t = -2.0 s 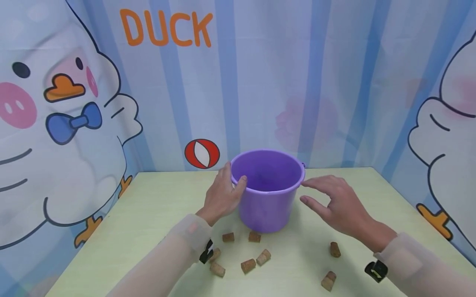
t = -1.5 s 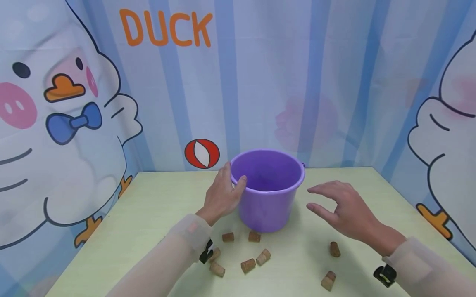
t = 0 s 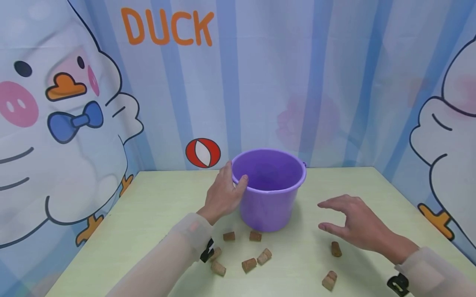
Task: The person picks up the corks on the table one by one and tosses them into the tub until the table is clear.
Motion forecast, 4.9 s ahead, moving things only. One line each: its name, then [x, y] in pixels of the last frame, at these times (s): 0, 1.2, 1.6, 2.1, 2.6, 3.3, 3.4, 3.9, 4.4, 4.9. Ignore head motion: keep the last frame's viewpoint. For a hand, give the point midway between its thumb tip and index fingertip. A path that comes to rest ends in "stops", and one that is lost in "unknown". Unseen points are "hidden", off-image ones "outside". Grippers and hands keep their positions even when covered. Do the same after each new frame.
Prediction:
brown cork: [336, 249] [336, 249] [336, 249] [336, 249] [336, 249] [336, 249] [336, 249] [335, 247] [332, 242] [330, 231]
right hand: [311, 211] [316, 223] [318, 230] [321, 236] [323, 238] [326, 244] [326, 244] [326, 244] [323, 236] [319, 228]

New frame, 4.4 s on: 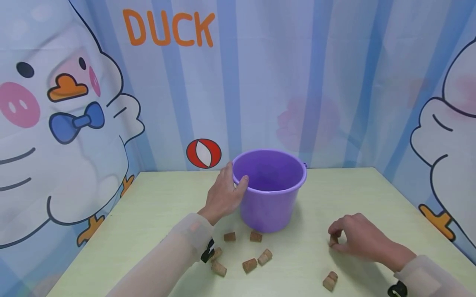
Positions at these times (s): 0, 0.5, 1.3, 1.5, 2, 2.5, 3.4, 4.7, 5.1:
brown cork: [333, 243] [330, 232] [327, 218] [325, 216] [324, 209] [320, 200] [313, 185] [298, 175] [294, 176]
right hand: [323, 237] [320, 229] [316, 218] [315, 215] [313, 209] [310, 199] [304, 185] [290, 175] [288, 175]

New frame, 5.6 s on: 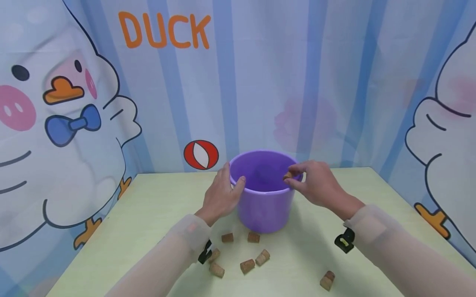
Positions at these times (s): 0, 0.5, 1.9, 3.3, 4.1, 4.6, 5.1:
right hand: [282, 176] [281, 174] [295, 187] [305, 233] [310, 254] [315, 264] [316, 267]

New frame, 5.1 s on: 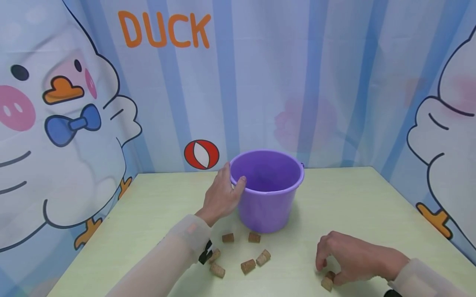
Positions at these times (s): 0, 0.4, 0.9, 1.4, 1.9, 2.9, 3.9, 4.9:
two-tone tan cork: [328, 281] [328, 281] [326, 281] [322, 266] [317, 252] [307, 217] [299, 183] [289, 173]
right hand: [317, 267] [318, 270] [319, 270] [315, 259] [310, 247] [302, 215] [295, 184] [284, 174]

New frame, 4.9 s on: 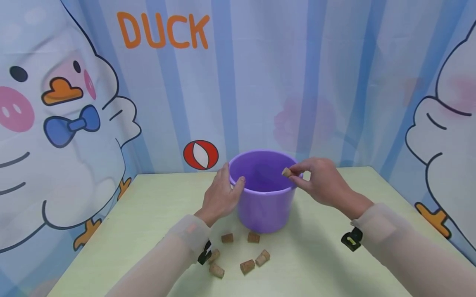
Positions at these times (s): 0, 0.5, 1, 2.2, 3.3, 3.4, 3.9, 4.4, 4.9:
right hand: [283, 174] [280, 174] [284, 168] [288, 155] [290, 160] stops

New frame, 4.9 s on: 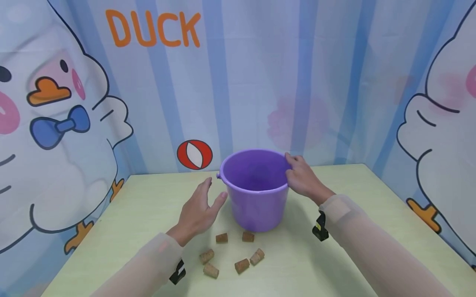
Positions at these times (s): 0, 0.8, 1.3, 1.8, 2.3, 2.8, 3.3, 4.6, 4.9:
short dark brown cork: [222, 238] [222, 238] [222, 238] [223, 237] [223, 236] [221, 231] [220, 225] [226, 200] [230, 194]
left hand: [220, 182] [225, 219] [225, 230] [225, 232] [225, 233] [224, 227] [223, 221] [229, 199] [231, 194]

